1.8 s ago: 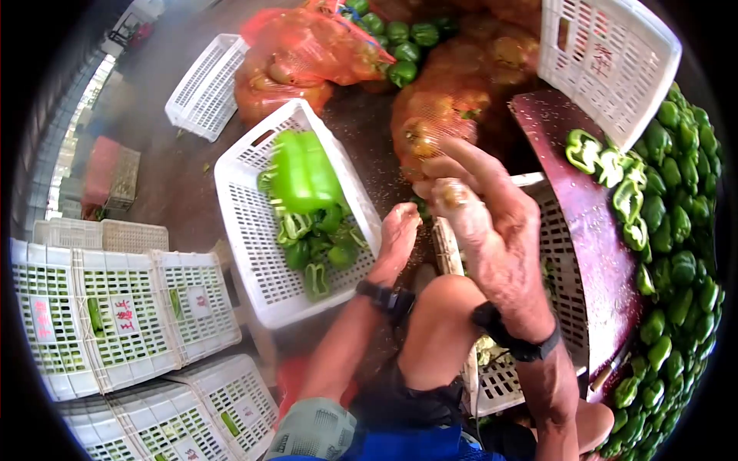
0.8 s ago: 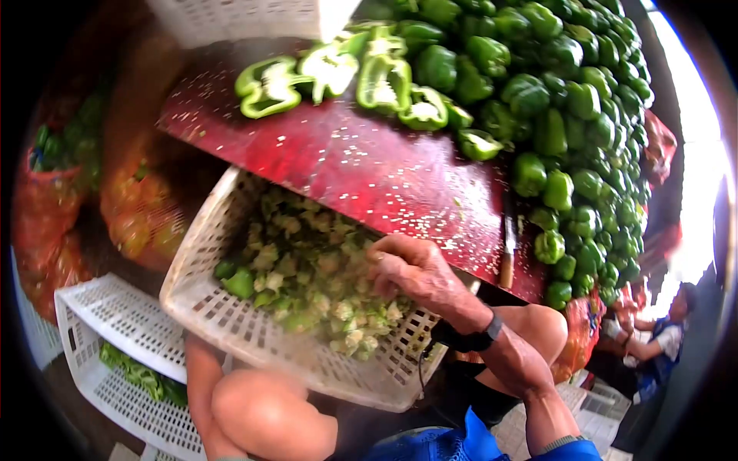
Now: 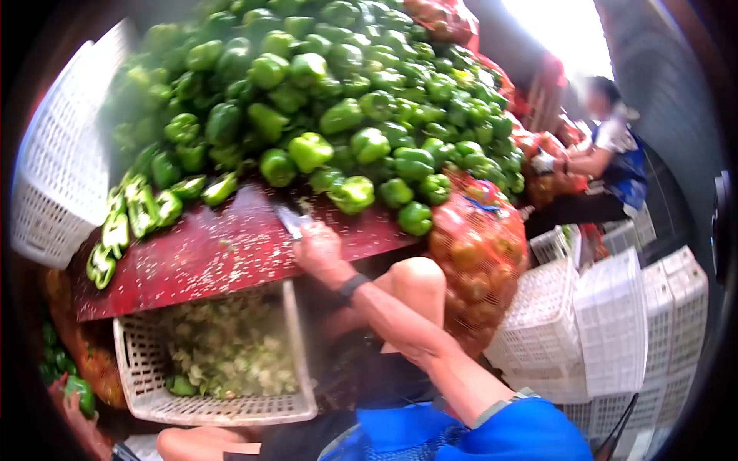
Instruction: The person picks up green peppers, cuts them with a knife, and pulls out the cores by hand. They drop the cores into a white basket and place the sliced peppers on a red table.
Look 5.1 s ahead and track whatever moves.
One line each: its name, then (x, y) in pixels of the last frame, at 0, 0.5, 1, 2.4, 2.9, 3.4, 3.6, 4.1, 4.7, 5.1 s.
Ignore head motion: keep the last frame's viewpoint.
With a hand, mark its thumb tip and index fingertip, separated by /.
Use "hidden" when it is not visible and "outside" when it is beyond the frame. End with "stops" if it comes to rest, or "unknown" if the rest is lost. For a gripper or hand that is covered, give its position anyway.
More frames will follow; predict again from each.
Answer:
cleaver with wooden handle: (292, 222) (280, 240) (286, 257) (257, 233) (240, 241) (252, 233) (253, 241) stops
green bell pepper: hidden (215, 256) (244, 259) (257, 236) (243, 245) (226, 299) (239, 309) (224, 341) (203, 385) (218, 383)
left hand: (83, 400)/(76, 392) (194, 251)/(180, 246) (236, 257)/(223, 260) (241, 238)/(233, 231) (251, 245)/(230, 230) (230, 315)/(204, 282) (243, 333)/(220, 298) (232, 340)/(216, 324) (187, 372)/(177, 358) (205, 373)/(191, 346)
right hand: (299, 239)/(303, 233) (298, 253)/(299, 265) (307, 286)/(311, 289) (269, 253)/(278, 261) (264, 272)/(268, 268) (248, 285)/(262, 276) (243, 310)/(258, 305) (238, 335)/(247, 328) (226, 344)/(229, 353) (209, 353)/(206, 359)

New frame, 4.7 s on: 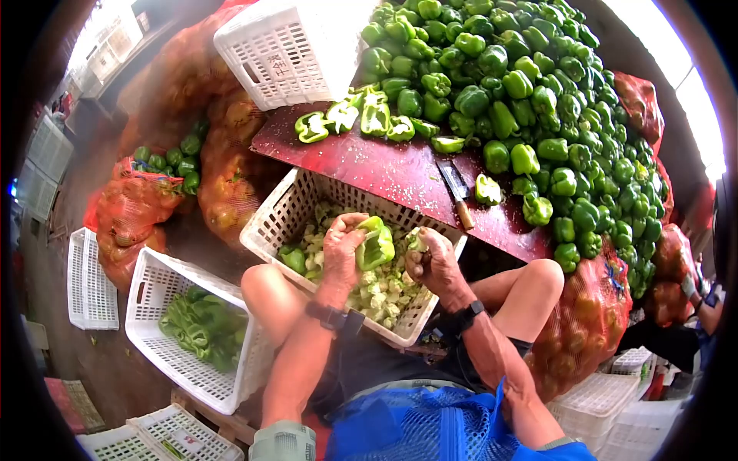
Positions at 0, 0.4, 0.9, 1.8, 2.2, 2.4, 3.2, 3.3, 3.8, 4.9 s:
green bell pepper: (374, 244) (390, 250) (382, 245) hidden hidden hidden hidden hidden hidden hidden
small green pepper half: (488, 190) (488, 190) (488, 190) (486, 200) (371, 241) (360, 248) (385, 251) (385, 252) (375, 256) (388, 243)
left hand: (362, 229)/(363, 215) (386, 236)/(390, 212) (375, 221)/(382, 213) (205, 276)/(197, 266) (362, 211)/(368, 210) (367, 219)/(369, 223) (382, 234)/(384, 233) (382, 232)/(385, 232) (378, 233)/(379, 233) (370, 221)/(388, 204)
right hand: (416, 231)/(409, 241) (408, 224)/(389, 231) (388, 242)/(392, 217) (489, 212)/(488, 202) (383, 242)/(381, 218) (365, 254)/(366, 227) (385, 261)/(382, 236) (384, 260)/(384, 237) (374, 263)/(383, 246) (410, 217)/(383, 224)

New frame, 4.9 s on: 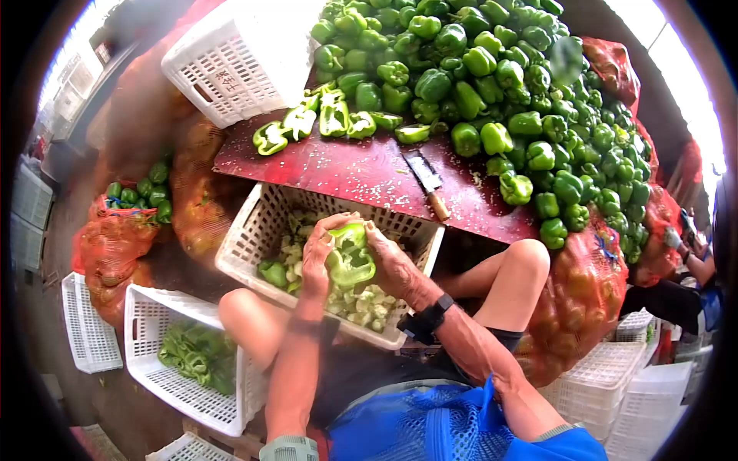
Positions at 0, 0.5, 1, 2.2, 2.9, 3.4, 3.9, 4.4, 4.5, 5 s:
small green pepper half: (349, 255) (383, 149) (214, 223) hidden hidden hidden hidden hidden hidden hidden
green pepper half: (361, 124) (361, 124) (361, 124) (334, 195) (351, 221) (351, 222) (341, 218) (373, 154) (372, 174) (144, 281)
left hand: (328, 233)/(346, 211) (327, 219)/(332, 214) (373, 282)/(378, 273) (292, 218)/(322, 213) (343, 212)/(345, 208) (345, 215)/(349, 207) (329, 220)/(332, 198) (336, 215)/(330, 206) (349, 227)/(344, 219) (327, 266)/(319, 243)
right hand: (372, 222)/(347, 231) (382, 157)/(397, 126) (235, 216)/(235, 201) (357, 181)/(350, 182) (353, 232)/(353, 211) (364, 223)/(357, 207) (371, 192)/(360, 219) (372, 170)/(380, 143) (377, 185)/(379, 156) (180, 252)/(182, 232)

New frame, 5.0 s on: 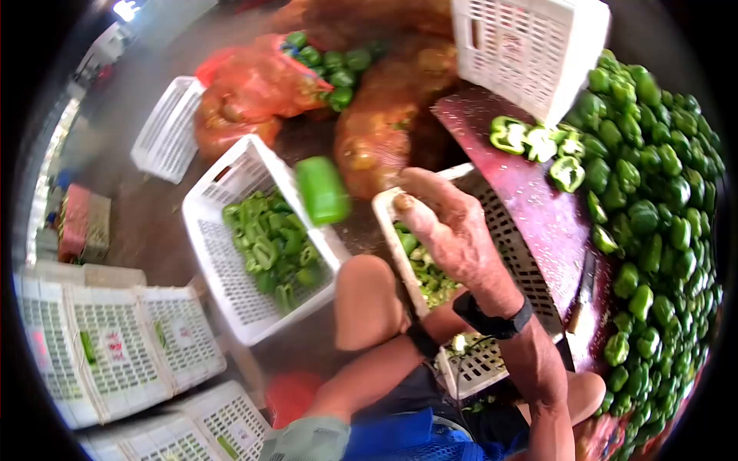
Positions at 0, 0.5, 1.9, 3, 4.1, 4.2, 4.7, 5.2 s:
green pepper half: (507, 135) (507, 135) (497, 290) (495, 283) (583, 228) (552, 236) (377, 190) hidden
left hand: (491, 310)/(500, 282) (498, 158)/(502, 148) (537, 274)/(539, 271) (524, 262)/(530, 252) (545, 240)/(540, 208) (534, 231)/(531, 209) (485, 296)/(497, 285) (484, 290)/(486, 281)
right hand: (404, 201)/(408, 171) (587, 260)/(576, 260) (520, 312)/(528, 306) (578, 276)/(569, 259) (578, 237)/(616, 207) (550, 241)/(580, 216) (399, 202)/(408, 161) (573, 178)/(574, 190)

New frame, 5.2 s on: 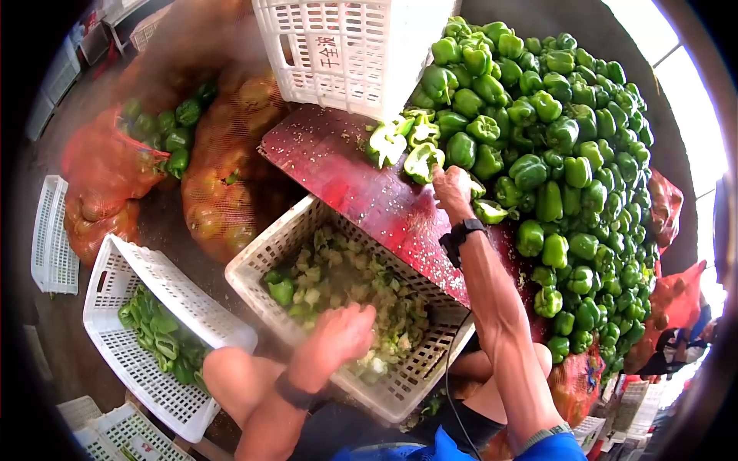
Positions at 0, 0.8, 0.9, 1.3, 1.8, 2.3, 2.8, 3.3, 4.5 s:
long green pepper half: (423, 163) (400, 297) (401, 293) (420, 294) (405, 292) (398, 285) (377, 268) (420, 302) hidden
left hand: (365, 326)/(364, 316) (389, 269)/(410, 260) (390, 264)/(410, 257) (422, 263)/(427, 264) (408, 270)/(413, 259) (400, 277)/(401, 256) (372, 260)/(371, 242) (418, 299)/(426, 268) (350, 332)/(346, 320)
right hand: (433, 164)/(439, 175) (419, 284)/(421, 267) (426, 294)/(431, 272) (437, 306)/(446, 304) (435, 300)/(428, 299) (419, 304)/(421, 294) (430, 312)/(433, 311) (456, 286)/(421, 290) (379, 157)/(392, 152)

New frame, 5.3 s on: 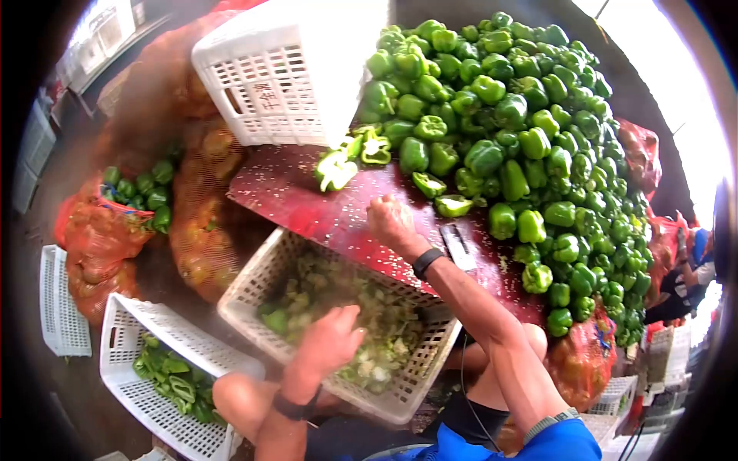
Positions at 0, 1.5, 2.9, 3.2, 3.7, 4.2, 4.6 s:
green pepper half with white core: (336, 171) (341, 288) (352, 296) (333, 286) (379, 244) (379, 232) hidden
left hand: (359, 329)/(356, 307) (319, 285)/(337, 267) (364, 301)/(367, 267) (353, 296)/(342, 260) (360, 282)/(344, 250) (351, 339)/(338, 343) (339, 348)/(335, 336)
right hand: (369, 207)/(375, 210) (376, 299)/(371, 283) (410, 291)/(398, 293) (392, 286)/(400, 282) (406, 263)/(400, 236) (363, 250)/(357, 235) (339, 293)/(344, 274)

